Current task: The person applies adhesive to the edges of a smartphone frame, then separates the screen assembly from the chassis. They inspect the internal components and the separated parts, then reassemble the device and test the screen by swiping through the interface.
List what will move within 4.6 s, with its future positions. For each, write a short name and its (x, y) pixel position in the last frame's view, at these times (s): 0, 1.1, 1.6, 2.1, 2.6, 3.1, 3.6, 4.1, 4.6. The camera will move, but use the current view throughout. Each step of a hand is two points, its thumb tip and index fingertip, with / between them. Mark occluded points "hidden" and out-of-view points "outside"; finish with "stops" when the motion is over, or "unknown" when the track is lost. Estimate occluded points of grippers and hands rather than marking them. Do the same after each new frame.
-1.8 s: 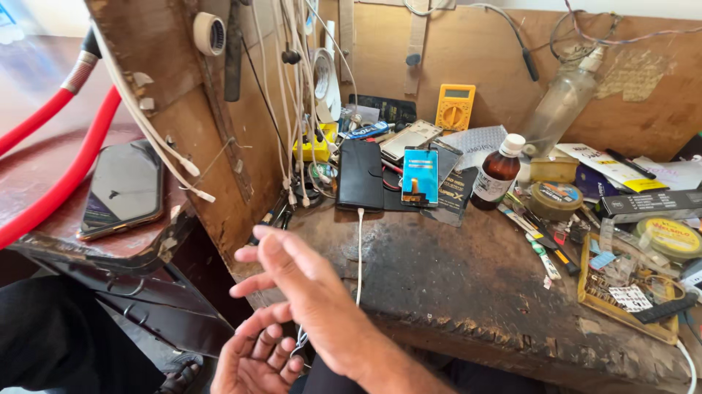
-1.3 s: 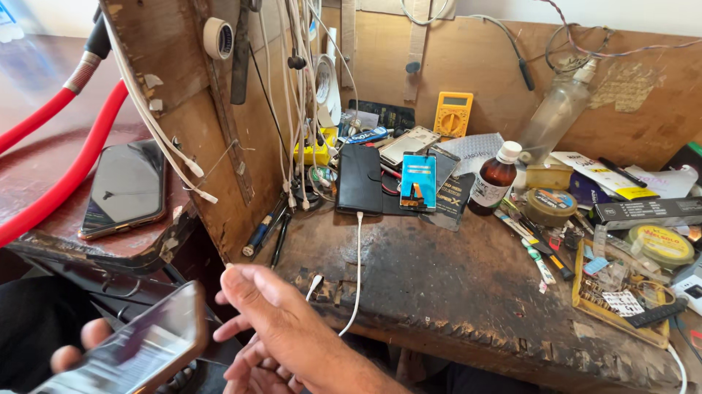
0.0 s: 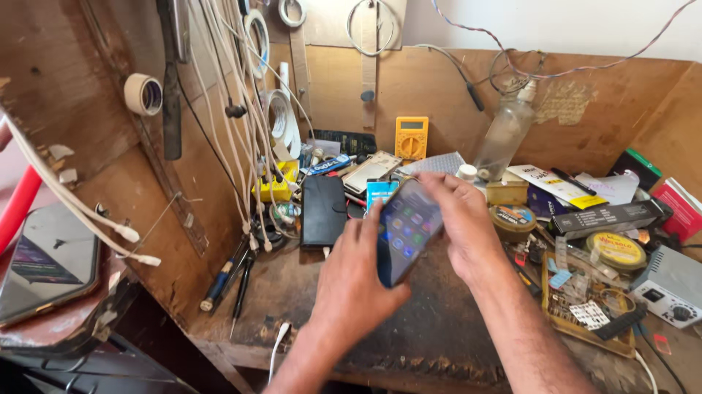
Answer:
smartphone in translucent brown case: (407, 232) (356, 201) (358, 205) (362, 210) (364, 223) stops
left hand: (405, 279)/(374, 201) (334, 187)/(381, 185) (330, 189)/(382, 184) (338, 189)/(389, 190) (345, 195)/(393, 205) stops
right hand: (426, 176)/(413, 181) (414, 205)/(393, 209) (407, 210)/(392, 216) (408, 211)/(395, 221) (410, 212)/(391, 223) (417, 212)/(400, 233) stops

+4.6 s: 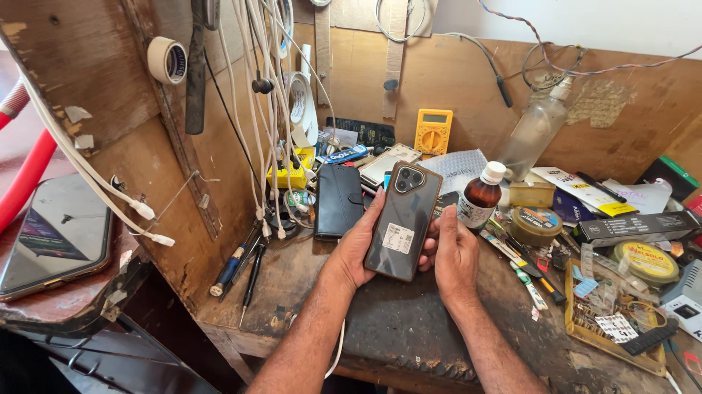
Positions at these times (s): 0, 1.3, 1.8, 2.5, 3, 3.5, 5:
smartphone in translucent brown case: (404, 221) (401, 220) (402, 220) (403, 220) (398, 213) (393, 208) (393, 214)
left hand: (377, 190)/(421, 206) (370, 196)/(396, 198) (370, 196)/(396, 200) (372, 196)/(396, 199) (364, 195)/(387, 192) (352, 187)/(384, 179) (358, 194)/(378, 190)
right hand: (451, 211)/(428, 235) (425, 219)/(422, 221) (427, 218)/(423, 222) (437, 213)/(422, 222) (430, 214)/(422, 214) (380, 246)/(422, 205) (424, 223)/(421, 205)

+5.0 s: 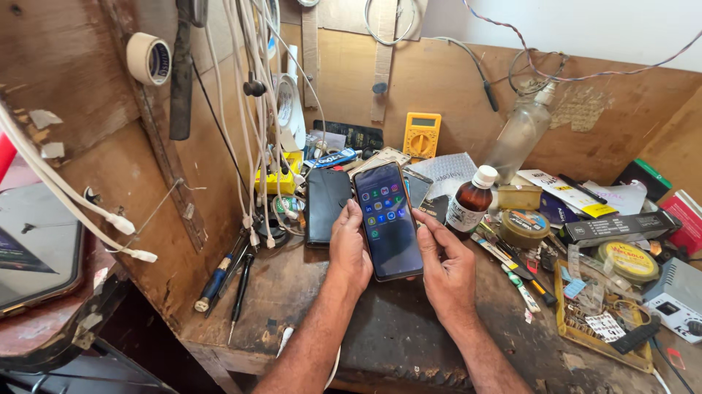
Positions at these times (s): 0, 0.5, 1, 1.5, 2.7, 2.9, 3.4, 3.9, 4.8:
right hand: (421, 230)/(416, 212) (426, 227)/(415, 213) (427, 228)/(414, 215) (428, 227)/(415, 216) (431, 225)/(417, 215) (437, 227)/(417, 219) (438, 228)/(419, 220) (432, 228)/(416, 215) (429, 232)/(407, 232)

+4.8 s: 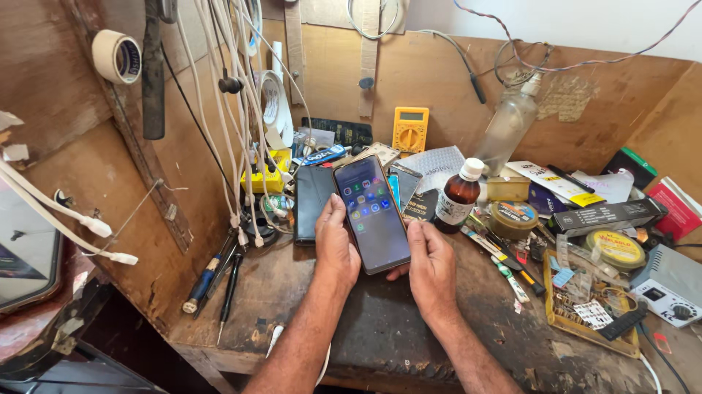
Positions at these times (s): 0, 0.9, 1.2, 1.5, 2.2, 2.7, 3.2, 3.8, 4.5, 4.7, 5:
smartphone in translucent brown case: (372, 214) (371, 228) (373, 227) (383, 227) (376, 222) (381, 226) (383, 226) (391, 232) (396, 237) (397, 240) (406, 217)
left hand: (334, 195)/(353, 189) (333, 194)/(329, 175) (337, 192)/(337, 176) (336, 186)/(348, 179) (336, 168)/(352, 173) (335, 169)/(360, 176) (340, 167)/(365, 174) (351, 166)/(378, 181) (363, 166)/(390, 183) (368, 170)/(393, 188) (418, 198)/(395, 165)
right hand: (416, 223)/(395, 225) (402, 235)/(398, 231) (409, 232)/(407, 225) (415, 229)/(415, 221) (408, 228)/(408, 217) (412, 235)/(408, 223) (410, 220)/(409, 206) (408, 184)/(404, 170) (421, 186)/(405, 174) (422, 189)/(404, 176) (442, 179)/(435, 158)

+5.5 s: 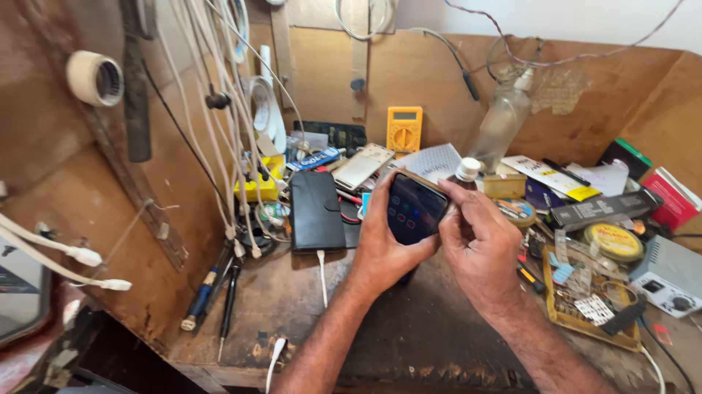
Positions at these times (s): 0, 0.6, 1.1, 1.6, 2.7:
left hand: (438, 235)/(395, 167) (433, 246)/(388, 180) (437, 247)/(384, 180) stops
right hand: (449, 209)/(444, 183) (445, 209)/(431, 192) (423, 197)/(417, 185) (405, 194)/(397, 177) (411, 186)/(399, 176)

